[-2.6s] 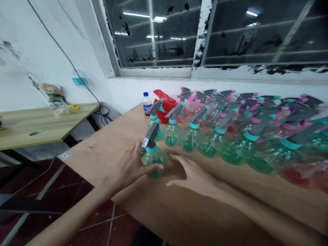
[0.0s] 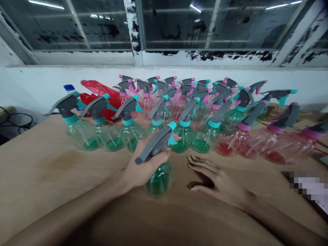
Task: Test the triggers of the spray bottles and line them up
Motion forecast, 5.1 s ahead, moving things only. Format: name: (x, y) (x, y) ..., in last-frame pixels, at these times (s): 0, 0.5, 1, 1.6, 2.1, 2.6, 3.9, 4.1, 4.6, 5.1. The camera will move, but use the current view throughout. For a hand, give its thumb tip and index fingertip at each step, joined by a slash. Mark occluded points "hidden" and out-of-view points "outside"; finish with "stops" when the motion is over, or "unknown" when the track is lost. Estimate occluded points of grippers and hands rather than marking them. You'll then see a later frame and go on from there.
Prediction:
left hand: (167, 151)/(176, 140) (171, 159)/(180, 144) (169, 160)/(180, 145) (167, 162)/(176, 159) (169, 157)/(178, 145) (170, 158)/(179, 146) (168, 159)/(175, 155) (166, 159)/(177, 150) (169, 159)/(174, 151) (168, 159)/(172, 156)

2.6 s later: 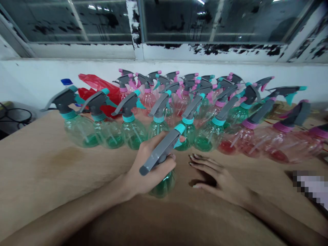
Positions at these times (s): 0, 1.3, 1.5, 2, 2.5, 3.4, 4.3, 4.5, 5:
left hand: (173, 156)/(182, 144) (171, 158)/(178, 154) (169, 158)/(181, 149) (171, 158)/(177, 150) (170, 157)/(174, 154) unknown

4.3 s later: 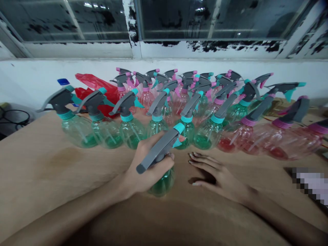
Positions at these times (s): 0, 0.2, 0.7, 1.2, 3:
green spray bottle with grey and teal trigger: (160, 167) (160, 167) (160, 167) (161, 166) (173, 178)
left hand: (173, 154)/(181, 141) (174, 154)/(182, 141) (173, 154)/(182, 142) (171, 154)/(175, 154) (172, 168)/(171, 146)

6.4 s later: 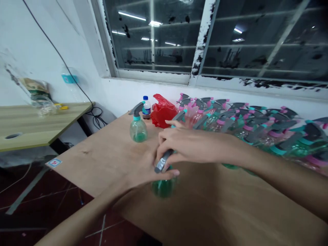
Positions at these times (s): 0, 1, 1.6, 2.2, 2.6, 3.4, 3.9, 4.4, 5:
green spray bottle with grey and teal trigger: (165, 173) (226, 174) (226, 164) stops
left hand: (174, 169)/(173, 152) (237, 167)/(244, 151) (234, 161)/(244, 148) (233, 160)/(238, 154) (230, 160)/(241, 147) (229, 159)/(240, 148) (229, 159)/(240, 149) (229, 158)/(236, 155) (230, 158)/(242, 146)
right hand: (164, 164)/(163, 167) (281, 178)/(267, 166) (241, 196)/(231, 175) stops

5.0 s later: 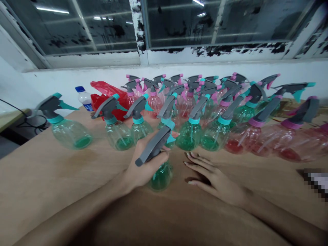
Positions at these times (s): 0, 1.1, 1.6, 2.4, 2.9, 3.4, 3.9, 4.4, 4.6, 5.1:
left hand: (166, 152)/(178, 133) (166, 151)/(175, 136) (165, 154)/(174, 144) (166, 151)/(175, 134) (167, 150)/(174, 138) unknown

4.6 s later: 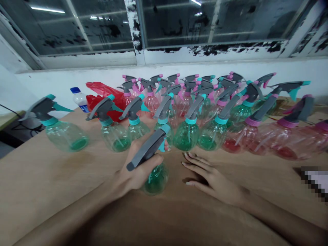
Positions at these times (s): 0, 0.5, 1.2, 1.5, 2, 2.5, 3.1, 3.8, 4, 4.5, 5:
green spray bottle with grey and teal trigger: (153, 164) (155, 163) (155, 163) (155, 163) (155, 164) (154, 166) (156, 166) (155, 168) (154, 170) (156, 172) (137, 181)
left hand: (159, 154)/(167, 148) (163, 152)/(169, 132) (161, 151)/(169, 136) (161, 152)/(166, 149) (164, 157)/(175, 141) (163, 156)/(168, 148) (166, 152)/(166, 144) (174, 159)/(166, 141) (169, 164)/(161, 146) (163, 186)/(154, 157) (141, 196)/(132, 165)

